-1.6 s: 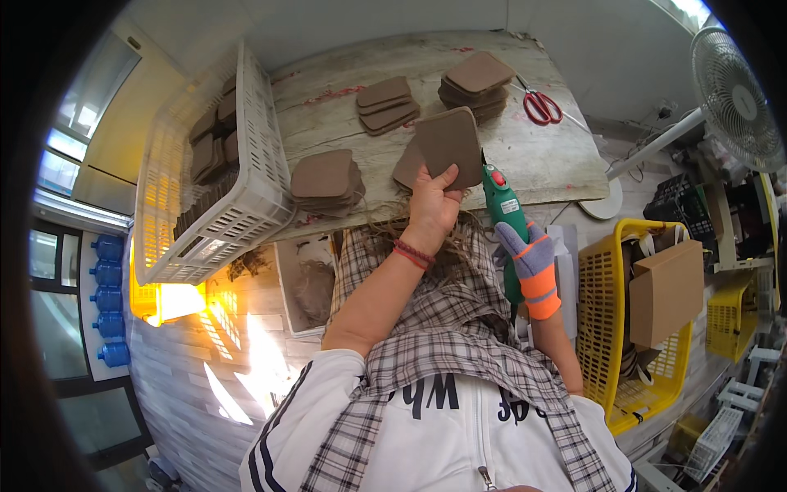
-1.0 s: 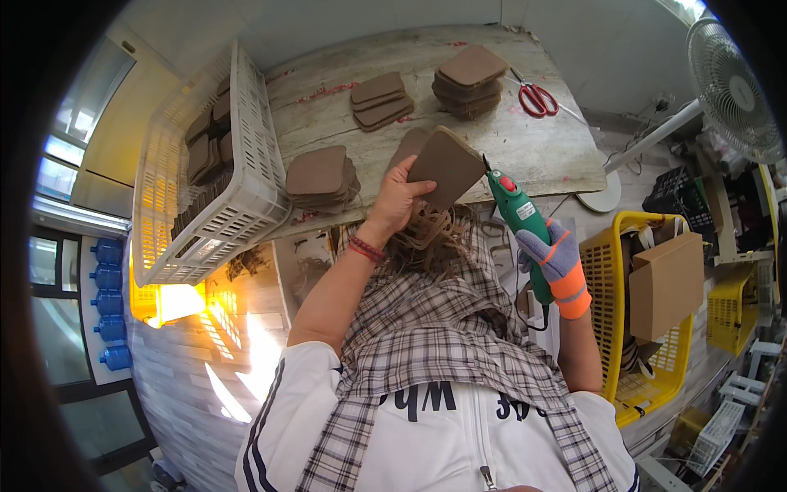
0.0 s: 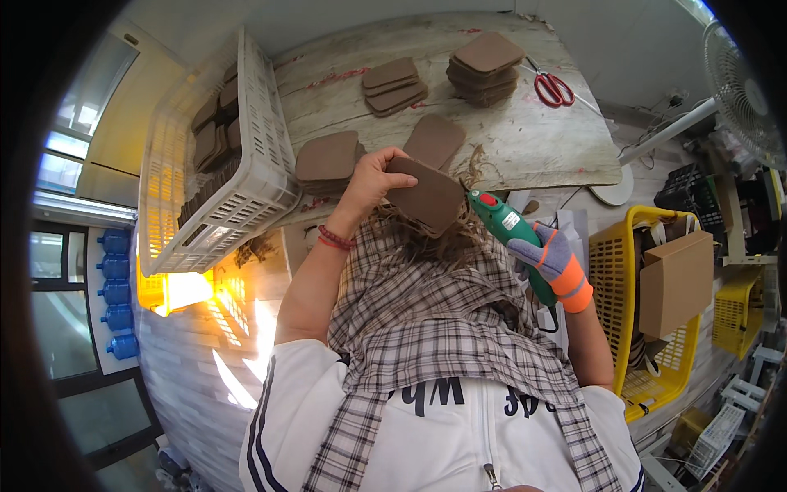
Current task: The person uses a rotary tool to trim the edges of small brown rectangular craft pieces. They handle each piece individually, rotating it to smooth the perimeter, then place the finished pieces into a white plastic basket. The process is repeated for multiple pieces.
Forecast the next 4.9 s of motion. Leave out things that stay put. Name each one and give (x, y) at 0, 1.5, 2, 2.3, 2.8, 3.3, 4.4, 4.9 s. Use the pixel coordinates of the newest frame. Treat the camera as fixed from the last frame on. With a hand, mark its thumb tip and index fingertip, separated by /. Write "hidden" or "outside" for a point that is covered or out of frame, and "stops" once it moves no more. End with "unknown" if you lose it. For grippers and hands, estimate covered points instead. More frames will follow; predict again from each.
green rotary trimming tool: (508, 225) (511, 219) (509, 219) (512, 206) (525, 198) (538, 205) (513, 229) (506, 235)
brown rectangular craft piece: (427, 193) (327, 151) stops
brown rectangular craft piece: (434, 141) (434, 141) (448, 140) (450, 118) (479, 137) (476, 157) (429, 197) (435, 208)
left hand: (415, 180)/(413, 168) (408, 147)/(392, 123) (436, 146)/(421, 145) (446, 135)/(437, 122) (477, 159)/(469, 137) (458, 172)/(457, 150) (419, 188)/(418, 173) (428, 195)/(432, 178)
right hand: (510, 245)/(510, 239) (511, 235)/(513, 233) (506, 233)/(510, 231) (506, 222)/(510, 219) (517, 210)/(520, 210) (531, 221)/(535, 220) (514, 248)/(515, 248) (508, 254)/(511, 250)

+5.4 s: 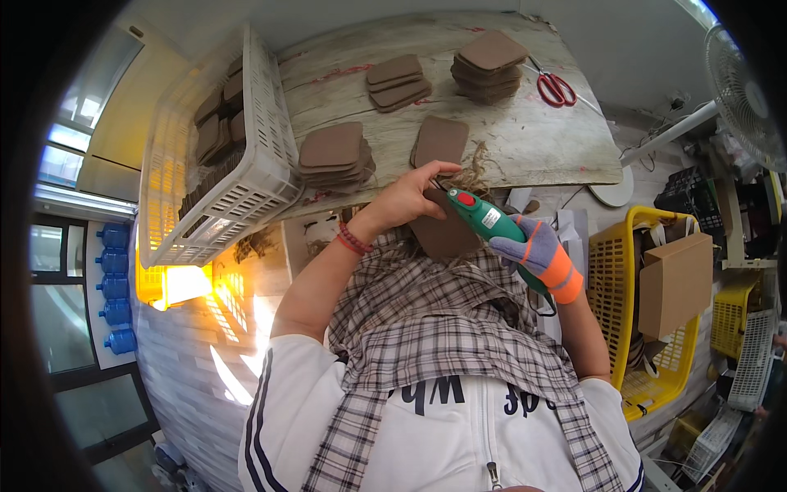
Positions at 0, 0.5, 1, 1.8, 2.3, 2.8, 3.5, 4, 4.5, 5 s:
green rotary trimming tool: (491, 221) (513, 220) (519, 223) (515, 210) (518, 202) (535, 194) (516, 223) (512, 226) (504, 234) (482, 219)
brown rectangular craft piece: (443, 229) (339, 139) (329, 140) stops
brown rectangular craft piece: (440, 141) (440, 141) (440, 141) (447, 122) (462, 133) (480, 159) (453, 194) (430, 191) (432, 203) (439, 232)
left hand: (441, 210)/(456, 169) (328, 125)/(321, 103) (441, 159)/(415, 139) (445, 138)/(437, 125) (466, 151)/(456, 134) (475, 174)/(474, 153) (441, 201)/(452, 179) (419, 182)/(415, 170) (429, 188)/(427, 179) (440, 215)/(443, 205)
right hand: (492, 241)/(496, 234) (511, 234)/(512, 231) (517, 238)/(519, 237) (507, 225)/(513, 223) (510, 217)/(515, 216) (528, 210)/(531, 211) (512, 242)/(517, 232) (511, 245)/(514, 241) (504, 254)/(506, 246) (483, 242)/(488, 230)

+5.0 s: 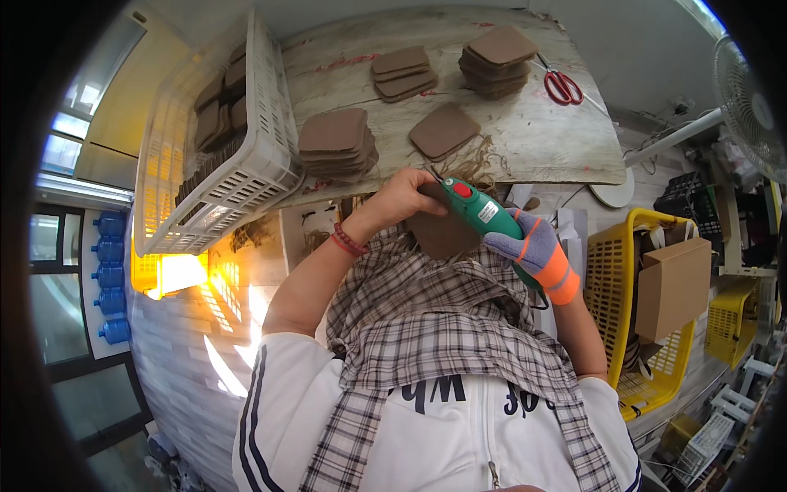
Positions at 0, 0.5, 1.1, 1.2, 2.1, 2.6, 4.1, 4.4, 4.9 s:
green rotary trimming tool: (487, 215) (500, 235) (482, 213) (499, 212) (518, 218) (511, 195) (517, 216) (511, 214) (512, 224)
brown rectangular craft piece: (443, 228) (422, 200) (431, 216) (393, 173) (327, 130) stops
brown rectangular craft piece: (444, 130) (444, 130) (444, 130) (444, 130) (447, 128) (443, 108) (444, 168) (448, 189) (428, 190)
left hand: (444, 210)/(447, 200) (415, 184)/(416, 176) (424, 191)/(426, 183) (379, 153)/(379, 141) (429, 137)/(415, 130) (445, 123)/(432, 109) (429, 177)/(437, 155) (434, 196)/(441, 175) (418, 177)/(416, 165)
right hand: (488, 239)/(492, 227) (499, 257)/(507, 240) (483, 237)/(490, 223) (495, 232)/(501, 219) (514, 232)/(518, 229) (504, 209)/(509, 206) (511, 237)/(522, 220) (504, 231)/(513, 220) (512, 242)/(513, 240)

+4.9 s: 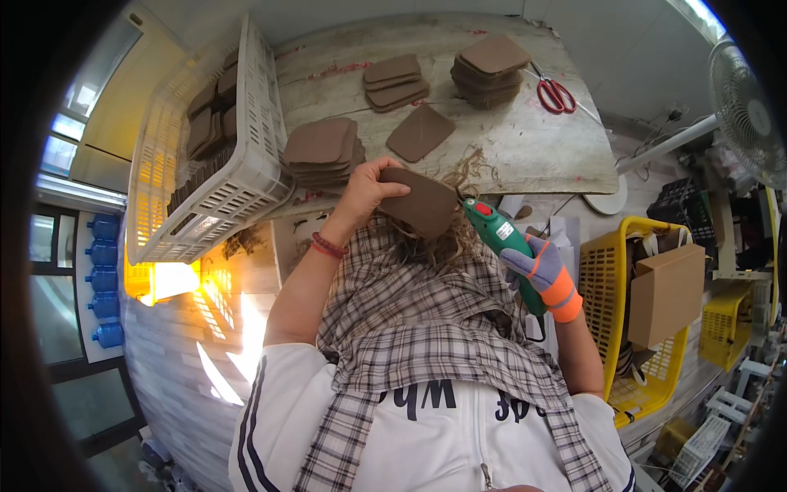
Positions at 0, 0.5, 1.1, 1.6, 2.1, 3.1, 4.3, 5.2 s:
green rotary trimming tool: (503, 236) (493, 242) (483, 234) (482, 243) (507, 239) (513, 243) (516, 203) (519, 204)
brown rectangular craft piece: (418, 202) (422, 215) (435, 239) (419, 226) (332, 137) (318, 142) stops
brown rectangular craft piece: (421, 133) (421, 133) (421, 133) (421, 133) (421, 133) (426, 139) (464, 134) (459, 161)
left hand: (408, 189)/(406, 176) (419, 198)/(418, 188) (436, 222)/(439, 212) (416, 207)/(415, 200) (310, 119)/(307, 105) (411, 145)/(409, 140) (466, 158)/(459, 140) (454, 181)/(449, 161)
right hand: (503, 255)/(504, 252) (494, 261)/(498, 257) (484, 256)/(489, 249) (484, 263)/(490, 252) (503, 257)/(508, 250) (504, 256)/(511, 257) (504, 218)/(510, 217) (512, 218)/(514, 220)

